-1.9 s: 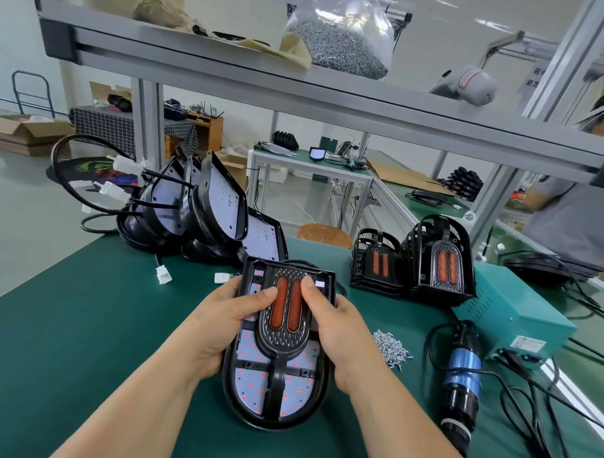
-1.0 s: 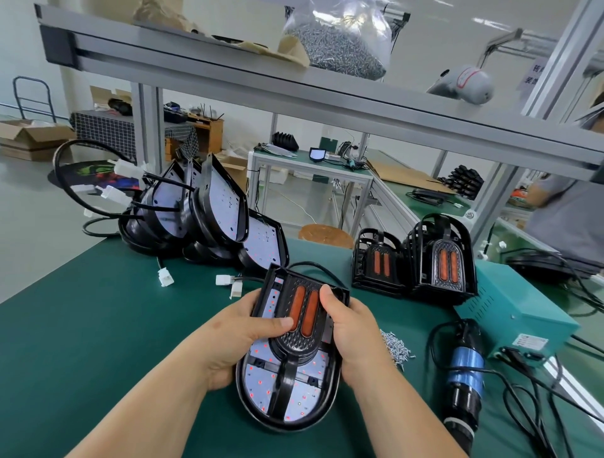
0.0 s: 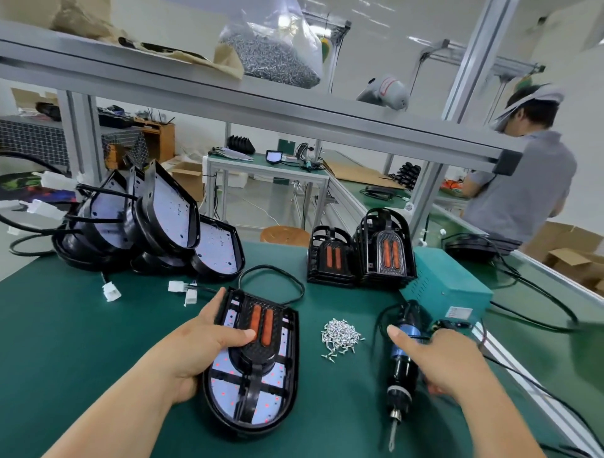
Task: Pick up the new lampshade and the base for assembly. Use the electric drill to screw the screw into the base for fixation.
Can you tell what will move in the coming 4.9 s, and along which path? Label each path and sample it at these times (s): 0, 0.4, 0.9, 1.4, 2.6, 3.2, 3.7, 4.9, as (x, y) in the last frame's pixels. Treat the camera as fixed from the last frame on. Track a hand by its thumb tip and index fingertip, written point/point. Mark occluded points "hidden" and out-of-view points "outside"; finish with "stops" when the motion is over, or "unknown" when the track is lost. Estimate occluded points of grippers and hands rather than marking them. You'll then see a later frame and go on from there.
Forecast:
black lamp assembly with orange reflectors: (253, 359) (251, 360) (257, 387) (271, 388) stops
blue and black electric screwdriver: (405, 357) (409, 357) (434, 333) (485, 332) (565, 348) (539, 342) (537, 342) (569, 336)
small silver screw: hidden hidden hidden hidden hidden (374, 333) (387, 346) (379, 349)
left hand: (253, 342)/(234, 290) (252, 340)/(230, 290) (258, 366)/(245, 309) (327, 331)/(328, 334) (341, 318)/(344, 327) (373, 329)/(367, 329) (385, 346)/(383, 346) (378, 349)/(380, 357)
right hand: (388, 326)/(426, 365) (386, 350)/(402, 363) (411, 296)/(398, 307) (461, 295)/(438, 300) (581, 337)/(533, 299) (531, 306)/(497, 300) (532, 307)/(498, 301) (543, 296)/(512, 289)

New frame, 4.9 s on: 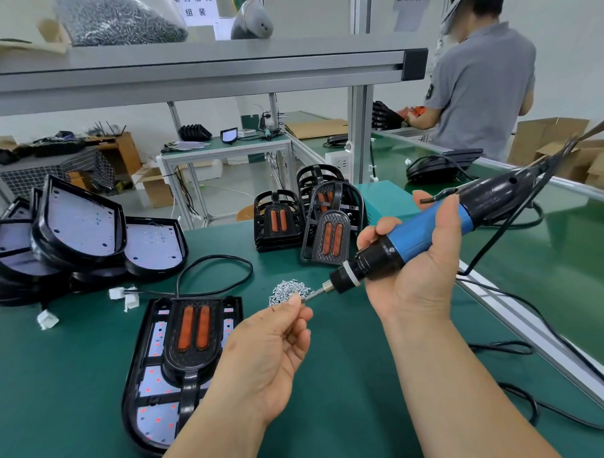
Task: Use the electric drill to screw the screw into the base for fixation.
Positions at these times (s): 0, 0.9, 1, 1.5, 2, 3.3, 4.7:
black lamp assembly with orange reflectors: (184, 368) (184, 368) (184, 368) (182, 369) (184, 366) (185, 364) (197, 364)
blue and black electric screwdriver: (425, 234) (418, 244) (420, 243) (306, 213) (280, 212) (255, 205) (268, 209)
small silver screw: (302, 299) (292, 293) (296, 286) (228, 300) (220, 307) (211, 312) (217, 318)
left hand: (301, 299)/(303, 307) (320, 296)/(304, 301) (285, 287)/(237, 253) (197, 348)/(194, 322) (198, 345)/(189, 318) (197, 339)/(192, 312) (203, 336)/(198, 314)
right hand: (440, 198)/(413, 201) (420, 206)/(420, 214) (423, 202)/(421, 214) (283, 184)/(295, 189) (250, 193)/(266, 194) (218, 202)/(235, 201) (230, 201)/(247, 203)

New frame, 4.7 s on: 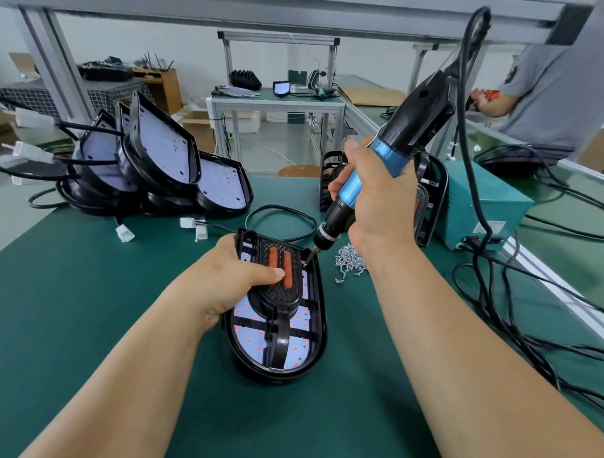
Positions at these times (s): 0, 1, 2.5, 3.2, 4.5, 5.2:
black lamp assembly with orange reflectors: (277, 304) (268, 293) (264, 275) stops
blue and black electric screwdriver: (382, 162) (414, 173) (448, 256) (449, 253) (470, 249) (480, 241)
left hand: (279, 279)/(273, 257) (268, 270)/(258, 249) (333, 270)/(334, 270) (353, 248)/(356, 248) (358, 252)/(363, 253) (359, 250)/(360, 262)
right hand: (344, 146)/(357, 152) (391, 143)/(402, 152) (441, 219)/(440, 234) (447, 218)/(444, 232) (484, 210)/(474, 225) (493, 204)/(481, 218)

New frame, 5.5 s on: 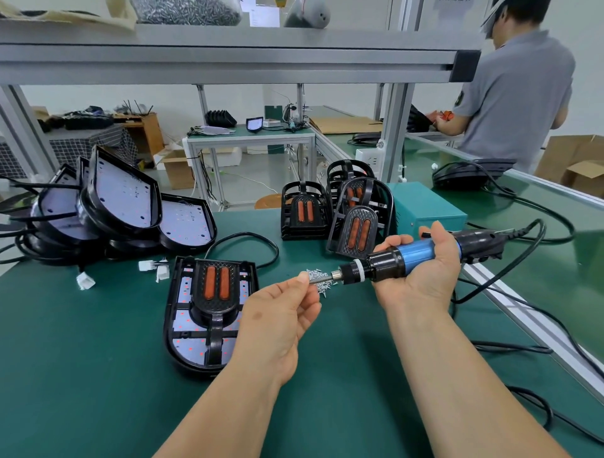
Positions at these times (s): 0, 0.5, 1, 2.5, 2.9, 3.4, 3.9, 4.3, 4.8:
black lamp assembly with orange reflectors: (210, 314) (210, 314) (216, 314) stops
blue and black electric screwdriver: (420, 257) (421, 261) (400, 262) (261, 227) (227, 221) (228, 225) (226, 226) (224, 228) (288, 230)
small silver screw: (308, 281) (304, 277) (296, 291) (189, 322) (172, 326) (175, 329) (175, 329) (174, 332) hidden
left hand: (305, 275)/(308, 283) (310, 263)/(281, 252) (207, 289)/(226, 299) (195, 268)/(229, 279) (194, 268)/(229, 279) (193, 271)/(224, 281) (194, 270)/(222, 281) (199, 272)/(225, 283) (207, 265)/(236, 285)
right hand: (424, 219)/(416, 233) (426, 225)/(419, 240) (409, 226)/(402, 241) (251, 196)/(262, 203) (224, 197)/(229, 204) (220, 201)/(233, 209) (221, 202)/(232, 212) (221, 204)/(230, 216) (278, 194)/(289, 204)

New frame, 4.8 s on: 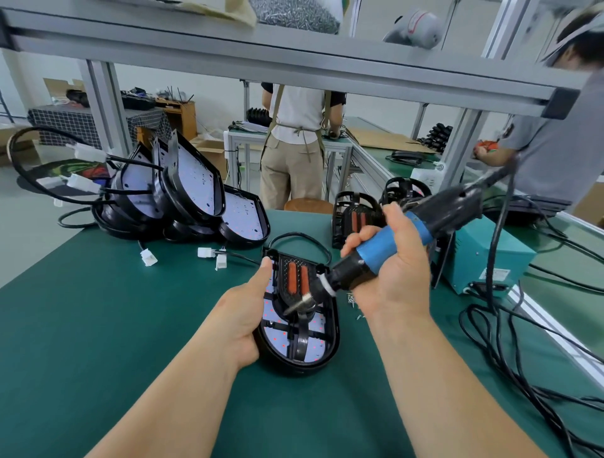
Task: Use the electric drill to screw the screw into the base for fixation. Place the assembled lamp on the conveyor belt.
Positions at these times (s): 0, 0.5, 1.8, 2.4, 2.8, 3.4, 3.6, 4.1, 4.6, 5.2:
black lamp assembly with orange reflectors: (297, 312) (284, 299) (287, 288) (300, 284) (288, 279) (296, 276) (278, 276) (229, 265) (247, 267) (281, 267)
blue and black electric screwdriver: (392, 244) (438, 284) (428, 318) (433, 314) stops
left hand: (276, 262)/(302, 286) (275, 296)/(278, 280) (278, 280)/(277, 255) (296, 283)/(294, 251) (278, 271)/(288, 254) (285, 270)/(299, 256) (266, 276)/(289, 266) (211, 253)/(260, 241) (225, 258)/(249, 259) (266, 258)/(262, 239)
right hand: (373, 205)/(378, 216) (423, 264)/(431, 270) (412, 290)/(436, 312) (333, 258)/(360, 284) (342, 243)/(320, 260) (289, 283)/(275, 269) (308, 274)/(322, 248) (281, 318)/(288, 295) (313, 262)/(317, 283) (319, 265)/(308, 267)

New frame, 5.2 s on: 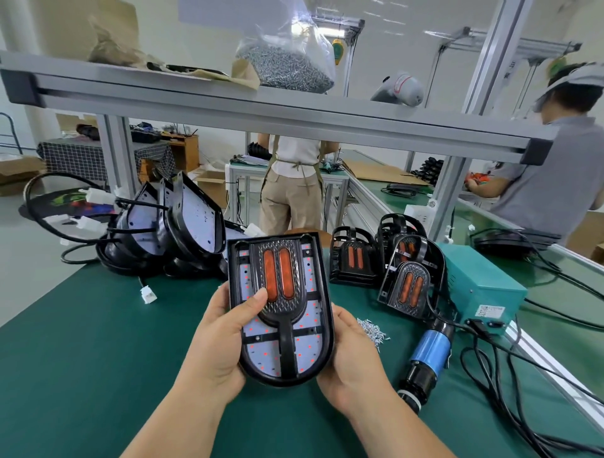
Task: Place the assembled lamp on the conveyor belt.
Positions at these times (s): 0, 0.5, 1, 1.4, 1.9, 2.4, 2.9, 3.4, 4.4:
black lamp assembly with orange reflectors: (279, 308) (265, 311) (304, 296) (288, 299) (294, 328) (271, 371) (298, 297) (319, 310) (386, 291)
left hand: (264, 300)/(261, 279) (244, 293)/(208, 271) (276, 309)/(283, 285) (275, 316)/(279, 293) (247, 357)/(273, 320) (231, 358)/(266, 333) (264, 320)/(282, 291) (272, 309)/(286, 297) (338, 282)/(324, 252)
right hand: (316, 305)/(305, 307) (306, 306)/(289, 319) (327, 310)/(310, 315) (324, 301)/(306, 316) (371, 282)/(340, 279) (352, 282)/(327, 288) (355, 289)/(325, 289) (351, 294)/(331, 296) (432, 273)/(433, 263)

